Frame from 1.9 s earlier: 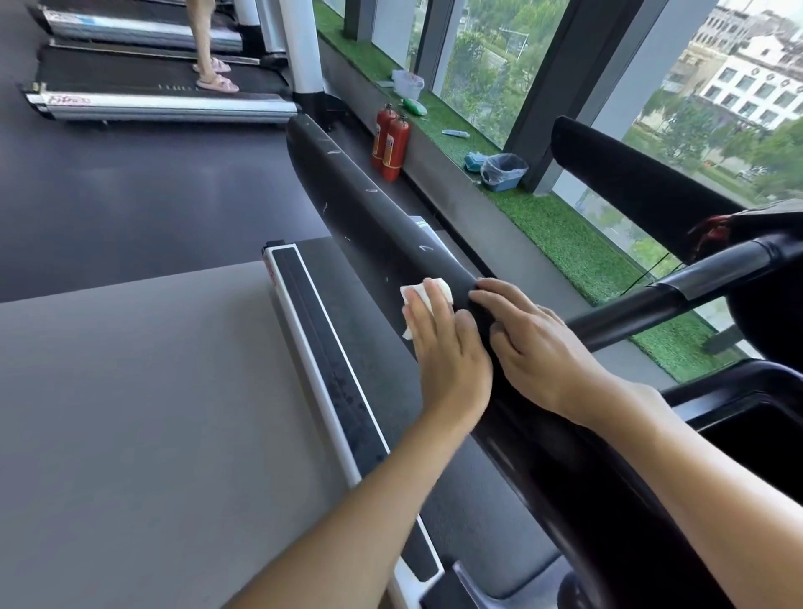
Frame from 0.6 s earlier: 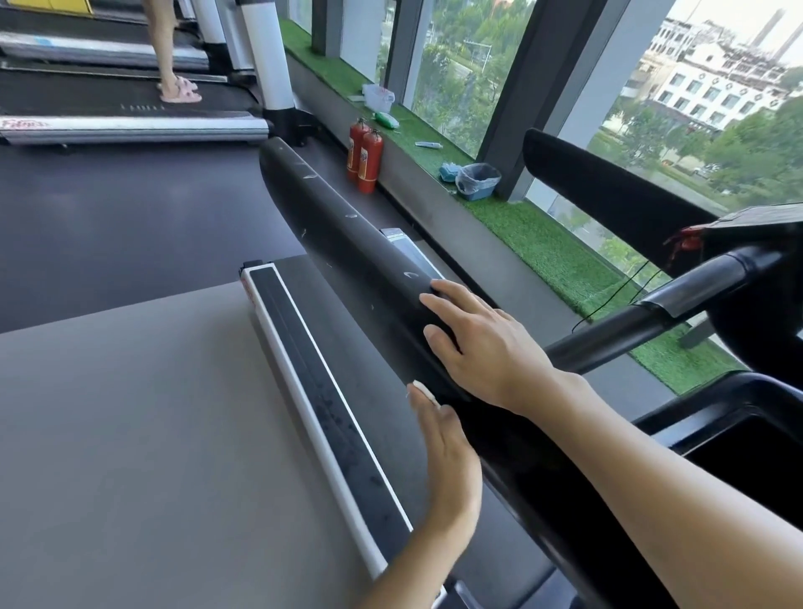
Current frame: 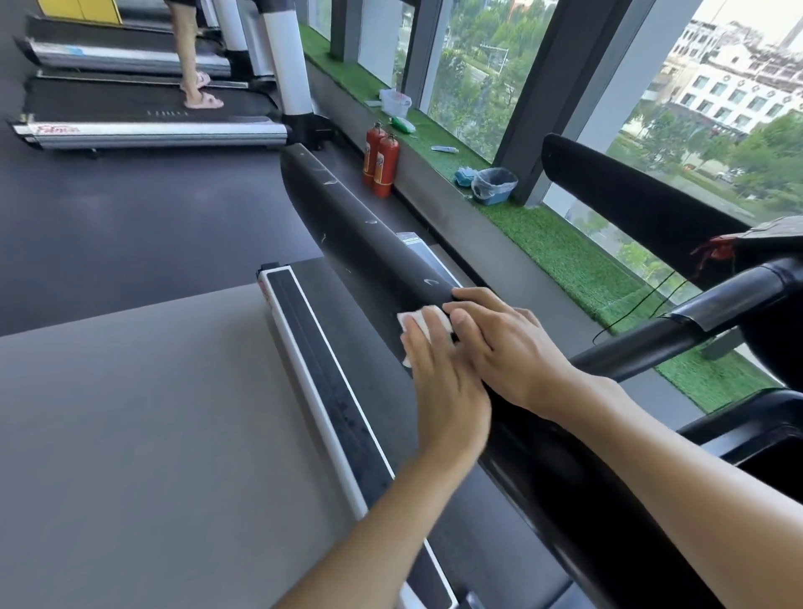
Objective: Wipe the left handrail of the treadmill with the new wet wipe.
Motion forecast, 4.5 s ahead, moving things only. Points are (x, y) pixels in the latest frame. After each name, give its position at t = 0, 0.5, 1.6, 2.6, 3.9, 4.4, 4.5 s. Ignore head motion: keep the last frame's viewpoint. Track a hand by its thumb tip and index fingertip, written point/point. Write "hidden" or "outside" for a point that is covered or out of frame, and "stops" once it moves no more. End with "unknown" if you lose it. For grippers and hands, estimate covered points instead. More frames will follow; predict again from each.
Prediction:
white wet wipe: (422, 325) (428, 341) (394, 326) (383, 302) (357, 249) (345, 255) (336, 248)
left hand: (462, 332)/(437, 306) (459, 357)/(421, 322) (404, 332)/(380, 311) (404, 311)/(378, 283) (385, 258)/(357, 233) (357, 249)/(345, 240) (344, 244)/(335, 239)
right hand: (458, 309)/(440, 320) (439, 275)/(436, 303) (416, 256)/(406, 245) (403, 254)/(392, 263) (374, 232)/(361, 221) (351, 215)/(347, 205) (350, 215)/(347, 205)

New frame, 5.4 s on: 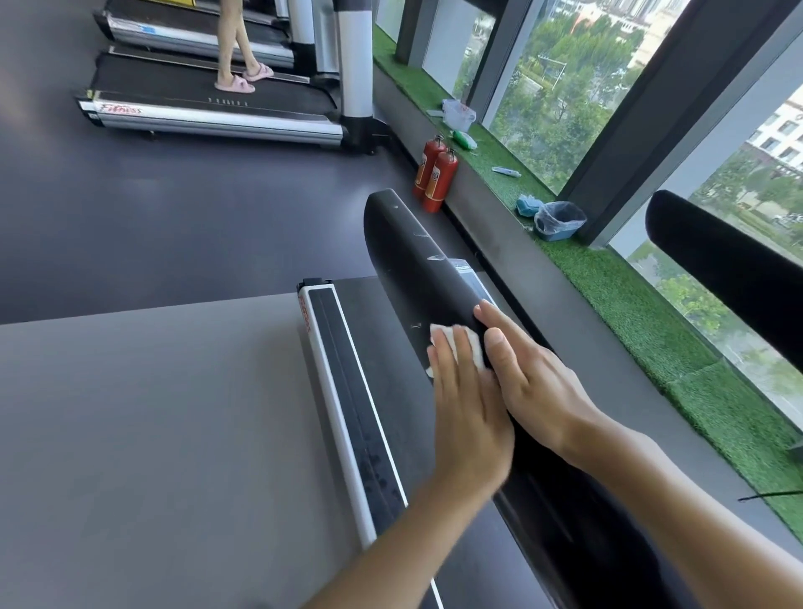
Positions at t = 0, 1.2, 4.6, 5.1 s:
white wet wipe: (454, 344) (407, 303) (386, 242) (379, 245)
left hand: (489, 368)/(455, 320) (419, 301)/(402, 287) (408, 252)/(388, 239) (388, 237)/(382, 231)
right hand: (494, 331)/(477, 301) (443, 289)/(434, 272) (391, 213)/(391, 206) (395, 207)/(393, 199)

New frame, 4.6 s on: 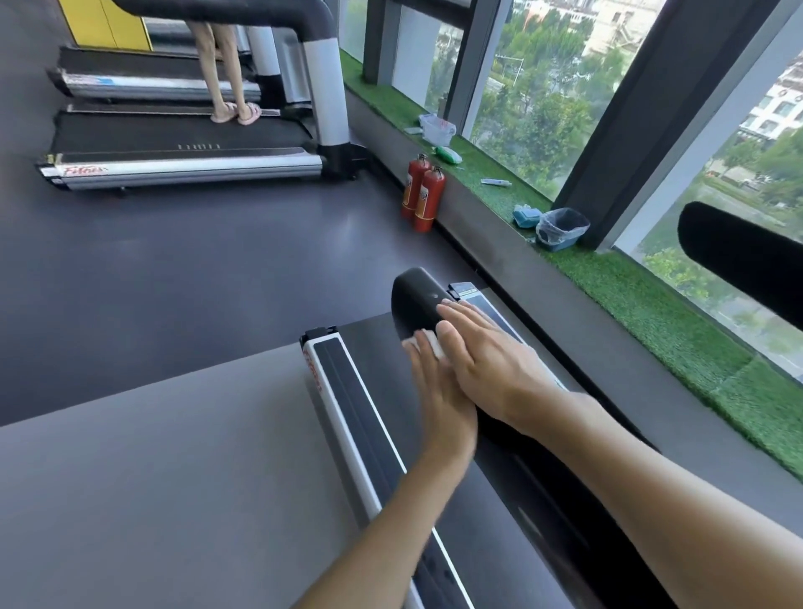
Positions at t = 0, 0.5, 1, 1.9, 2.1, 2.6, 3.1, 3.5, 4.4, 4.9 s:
white wet wipe: (430, 343) (419, 344) (413, 312) (648, 452) outside outside outside outside outside outside
left hand: (466, 363)/(427, 332) (433, 339)/(417, 320) (445, 330)/(411, 301) (614, 451)/(651, 425) outside outside outside outside outside outside
right hand: (443, 322)/(433, 301) (447, 315)/(435, 293) (446, 318)/(438, 295) (766, 517)/(726, 467) outside outside outside outside unknown

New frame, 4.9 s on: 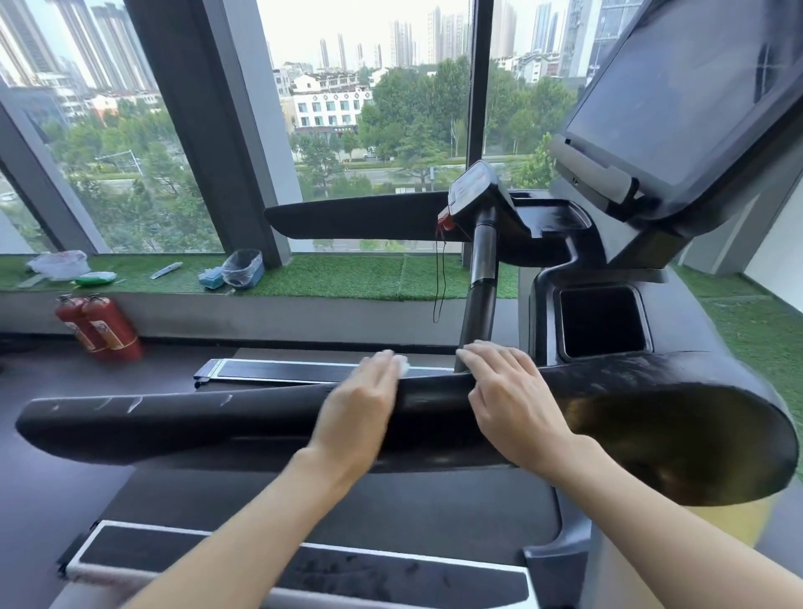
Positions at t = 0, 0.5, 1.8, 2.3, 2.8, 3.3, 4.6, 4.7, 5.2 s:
white wet wipe: (400, 365) (336, 385) (377, 379) (289, 380) (297, 378) (306, 376) (237, 391) (206, 392) (282, 395)
left hand: (359, 423)/(394, 373) (278, 443)/(320, 384) (373, 387)/(379, 381) (278, 389)/(288, 377) (354, 391)/(361, 379) (291, 389)/(300, 370) (215, 413)/(237, 390) (188, 409)/(211, 389) (262, 410)/(283, 390)
right hand: (481, 386)/(465, 354) (449, 388)/(440, 367) (421, 390)/(416, 372) (422, 390)/(415, 372) (415, 388)/(416, 373) (412, 385)/(413, 369) (339, 395)/(339, 376) stops

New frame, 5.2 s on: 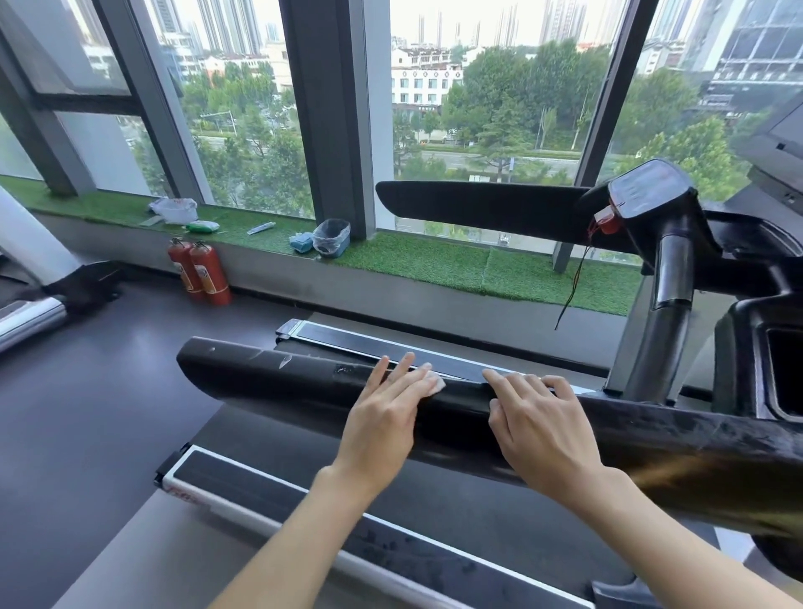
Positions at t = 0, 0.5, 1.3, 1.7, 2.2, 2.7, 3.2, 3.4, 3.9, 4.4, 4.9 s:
white wet wipe: (433, 383) (447, 365) (394, 372) (297, 355) (334, 358) (354, 363) (331, 351) (324, 361) (320, 356) (238, 340) (252, 347)
left hand: (412, 394)/(433, 379) (421, 382)/(441, 361) (372, 384)/(393, 368) (282, 366)/(299, 348) (312, 367)/(335, 354) (332, 372)/(355, 355) (310, 362)/(332, 345) (306, 369)/(326, 352) (303, 366)/(322, 348) (222, 343)/(244, 332) (235, 355)/(253, 338)
right hand: (498, 399)/(494, 377) (461, 391)/(455, 356) (402, 384)/(405, 338) (402, 383)/(405, 337) (384, 379)/(386, 328) (361, 377)/(360, 326) (345, 375)/(344, 319) (334, 384)/(335, 328) (334, 383)/(335, 322) (328, 381)/(326, 325) (292, 377)/(295, 324)

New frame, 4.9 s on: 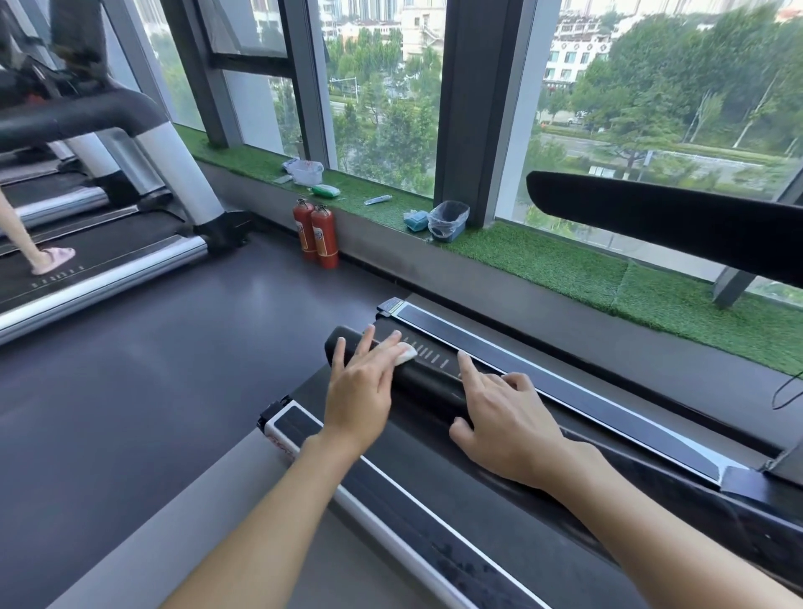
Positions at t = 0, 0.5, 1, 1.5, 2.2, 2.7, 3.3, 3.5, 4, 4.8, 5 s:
white wet wipe: (404, 353) (391, 349) (373, 314) (475, 386) (570, 436) (728, 477) (796, 548) (707, 505) (601, 455) (474, 394) (437, 376)
left hand: (386, 359)/(406, 343) (370, 355)/(392, 340) (359, 320)/(375, 309) (494, 388)/(476, 347) (547, 474)/(556, 422) (668, 520)/(706, 451) (706, 567)/(788, 516) (625, 526)/(697, 478) (556, 504)/(602, 438) (442, 409)/(474, 371) (407, 381)/(441, 353)
right hand: (455, 407)/(462, 341) (440, 405)/(449, 343) (436, 393)/(436, 335) (495, 365)/(498, 366) (588, 440)/(559, 405) (777, 502)/(721, 431) outside (802, 594)/outside (599, 497)/(619, 394) (489, 450)/(502, 359) (477, 442)/(483, 354)

